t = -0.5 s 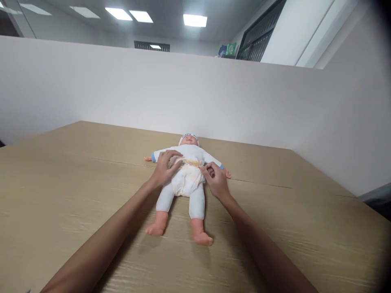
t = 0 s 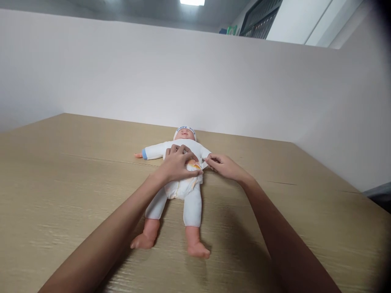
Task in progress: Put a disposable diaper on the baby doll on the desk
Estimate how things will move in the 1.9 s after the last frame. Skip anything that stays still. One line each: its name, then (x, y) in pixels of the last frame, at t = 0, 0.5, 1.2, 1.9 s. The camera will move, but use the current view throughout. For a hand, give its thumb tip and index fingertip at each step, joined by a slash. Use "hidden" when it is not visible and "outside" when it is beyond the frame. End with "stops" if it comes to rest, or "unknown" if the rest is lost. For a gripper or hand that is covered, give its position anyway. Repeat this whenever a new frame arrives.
left hand: (201, 172)/(198, 161) (199, 174)/(194, 160) (197, 173)/(195, 159) (159, 145)/(156, 141)
right hand: (205, 159)/(211, 168) (192, 158)/(197, 166) (198, 169)/(188, 163) (210, 161)/(211, 154)

